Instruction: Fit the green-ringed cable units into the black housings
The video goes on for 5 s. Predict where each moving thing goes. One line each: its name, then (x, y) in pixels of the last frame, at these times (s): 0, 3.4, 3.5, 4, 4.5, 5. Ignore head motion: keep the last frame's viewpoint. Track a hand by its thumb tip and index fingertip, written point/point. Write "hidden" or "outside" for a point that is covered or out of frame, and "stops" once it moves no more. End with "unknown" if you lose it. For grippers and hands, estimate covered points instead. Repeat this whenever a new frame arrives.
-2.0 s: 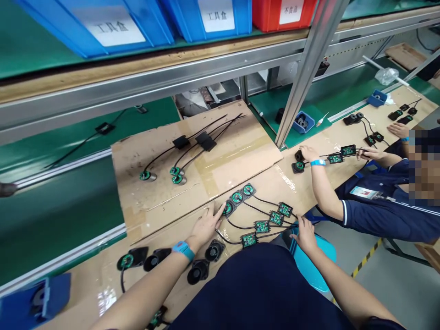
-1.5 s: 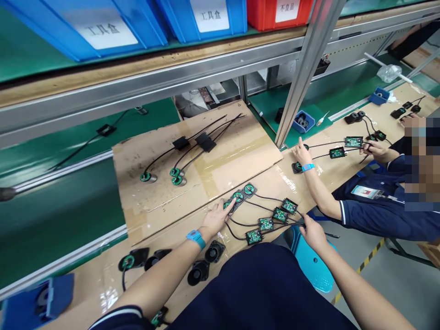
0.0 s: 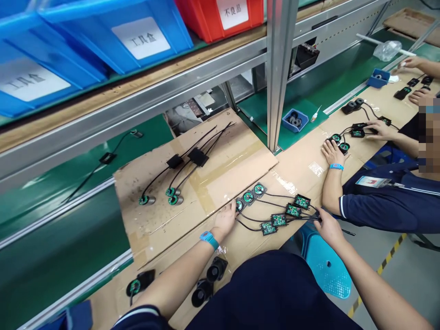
black housing with green-ringed cable unit fitted: (230, 212) (228, 247) stops
black square housing: (202, 293) (200, 295) (201, 289) (186, 266) (185, 270) (186, 271)
black square housing: (217, 270) (217, 270) (217, 270) (206, 253) (203, 257) (203, 257)
black square housing: hidden (177, 296) (180, 288) (174, 255) stops
green-ringed cable unit: (175, 200) (175, 200) (175, 200) (175, 200) (169, 191) (185, 202)
left hand: (236, 212)/(235, 200) (210, 288)/(179, 309) (209, 283)/(187, 293) (194, 265)/(175, 266) (192, 269)/(176, 270) (194, 267)/(179, 269)

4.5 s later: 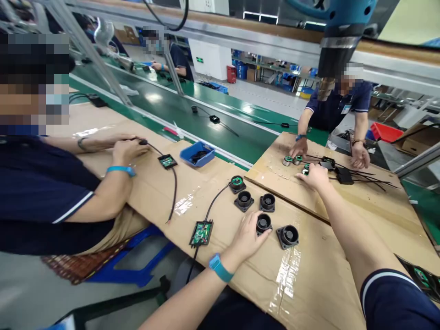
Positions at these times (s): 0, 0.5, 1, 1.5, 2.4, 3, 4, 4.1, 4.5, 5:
black square housing: (263, 224) (261, 227) (260, 243) (261, 247) (260, 251) (251, 253) (256, 256) (257, 253) (249, 244) (67, 181)
green-ringed cable unit: (306, 171) (307, 188) (309, 239) (271, 245) (261, 246) (254, 246) (257, 249) (258, 249) (250, 240) (13, 180)
left hand: (267, 232)/(264, 215) (268, 232)/(263, 218) (265, 248)/(262, 231) (260, 249)/(264, 234) (255, 254)/(262, 235) (222, 249)/(231, 229) (259, 264)/(255, 234) (258, 260)/(260, 235) (255, 246)/(249, 228) (78, 188)/(39, 157)
right hand: (297, 174)/(309, 171) (303, 191)/(310, 187) (303, 244)/(307, 223) (262, 250)/(273, 239) (259, 256)/(262, 241) (255, 249)/(257, 236) (279, 271)/(279, 281) (281, 275)/(283, 289) (270, 269)/(271, 274) (274, 273)/(275, 271)

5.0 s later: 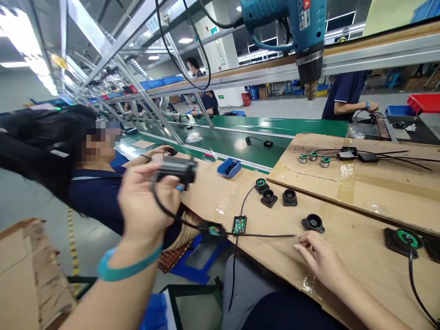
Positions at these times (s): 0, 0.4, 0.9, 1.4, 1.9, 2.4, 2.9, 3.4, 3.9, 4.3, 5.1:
black square housing: (177, 171) (189, 142) (247, 173) (190, 174) (190, 174) (190, 174) (190, 174) (190, 174) (190, 174) (190, 174) hidden
black square housing: (313, 224) (313, 224) (313, 224) (313, 224) (307, 225) (299, 224) (299, 221) (301, 228) (303, 230) (305, 232) (313, 227)
green-ringed cable unit: (164, 172) (181, 142) (245, 172) (189, 172) (189, 172) (189, 172) (189, 172) (189, 172) (189, 172) (189, 172) hidden
green-ringed cable unit: (324, 161) (324, 161) (324, 161) (325, 163) (329, 207) (320, 229) (315, 229) (308, 228) (305, 228) (306, 230) (314, 224)
left hand: (180, 176)/(165, 166) (195, 143)/(181, 136) (248, 176)/(242, 173) (261, 189)/(260, 181) (312, 234)/(311, 216) (305, 231)/(299, 215) (305, 229)/(296, 211) (303, 234)/(304, 217) (302, 237)/(306, 218) (306, 238)/(306, 219) unknown
right hand: (298, 246)/(300, 247) (300, 242)/(303, 248) (320, 202)/(320, 207) (322, 167)/(328, 164) (326, 210)/(334, 209) (328, 232)/(328, 236) (312, 235)/(314, 220) (308, 234)/(311, 218) (306, 236)/(307, 221) (303, 238)/(307, 220) (313, 229)/(316, 221)

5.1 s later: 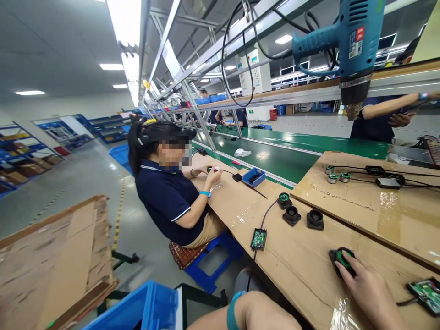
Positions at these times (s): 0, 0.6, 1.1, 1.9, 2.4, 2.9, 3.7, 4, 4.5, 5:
black square housing: (343, 262) (340, 261) (345, 265) (268, 191) (231, 156) (272, 187) stops
black square housing: (315, 220) (315, 220) (315, 220) (315, 220) (315, 220) (315, 220) (314, 221) (317, 219) (319, 247) (321, 254)
green-ringed cable unit: (345, 258) (342, 257) (345, 262) (267, 191) (226, 154) (271, 185) stops
green-ringed cable unit: (333, 178) (333, 178) (333, 178) (333, 178) (333, 178) (333, 178) (337, 188) (350, 232) (344, 272) (346, 263)
right hand: (345, 265)/(347, 256) (339, 264)/(340, 252) (409, 320)/(389, 283) (356, 283)/(360, 257) (351, 264)/(350, 256) (354, 264)/(352, 256) (335, 193)/(337, 187) (345, 238)/(347, 232) (342, 276)/(340, 262) (342, 269)/(345, 251)

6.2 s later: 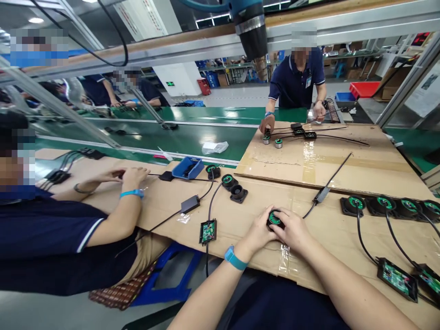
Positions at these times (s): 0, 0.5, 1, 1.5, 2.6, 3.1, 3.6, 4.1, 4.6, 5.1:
black square housing: (275, 220) (281, 212) (271, 214) (273, 215) (267, 212) (279, 211) (343, 208) stops
black square housing: (239, 193) (239, 193) (239, 193) (239, 193) (239, 193) (239, 193) (237, 192) (261, 200) stops
green-ringed cable unit: (275, 218) (284, 210) (272, 212) (274, 213) (267, 210) (280, 208) (346, 204) stops
green-ringed cable unit: (278, 143) (278, 143) (278, 143) (278, 143) (278, 143) (278, 143) (278, 143) (278, 143) (280, 149) (282, 219)
left hand: (282, 235)/(274, 205) (265, 232)/(261, 202) (263, 232)/(262, 203) (277, 219)/(272, 204) (269, 215)/(267, 205) (280, 228)/(270, 200) (257, 202)/(248, 188) (263, 202)/(259, 196) (265, 201)/(258, 192) (263, 203)/(258, 193)
right hand: (273, 225)/(271, 214) (276, 216)/(276, 206) (268, 224)/(271, 215) (328, 205)/(318, 202) (277, 249)/(284, 222) (278, 214)/(278, 200) (339, 207)/(351, 199) (296, 163)/(302, 158) (275, 149)/(281, 148) (281, 223)/(282, 221)

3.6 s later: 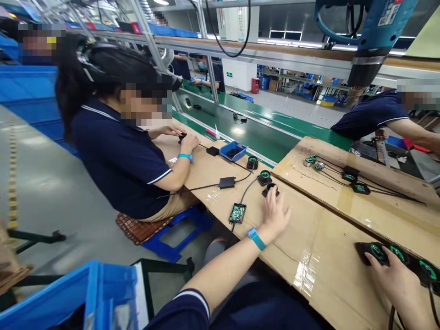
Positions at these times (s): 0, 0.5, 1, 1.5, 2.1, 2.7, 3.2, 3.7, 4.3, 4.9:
black square housing: (271, 191) (289, 207) (289, 205) (288, 206) (290, 220) (291, 223) (291, 222) (289, 223) (293, 205) (288, 212)
green-ringed cable unit: (319, 166) (319, 166) (321, 168) (309, 234) (313, 232) (296, 222) (294, 220) (291, 221) (299, 205) (294, 212)
left hand: (290, 207)/(286, 192) (294, 210)/(292, 203) (294, 210)/(290, 199) (292, 211)/(290, 199) (295, 225)/(294, 211) (290, 228)/(296, 215) (295, 228)/(296, 213) (293, 234)/(292, 210) (277, 213)/(270, 196) (272, 209)/(269, 198)
right hand: (368, 251)/(381, 248) (337, 188)/(343, 186) (318, 167)/(322, 168) (306, 238)/(307, 237) (307, 233)/(312, 221) (292, 226)/(296, 218) (299, 231)/(308, 213) (289, 229)/(290, 217) (290, 212)/(294, 205) (286, 220)/(288, 213)

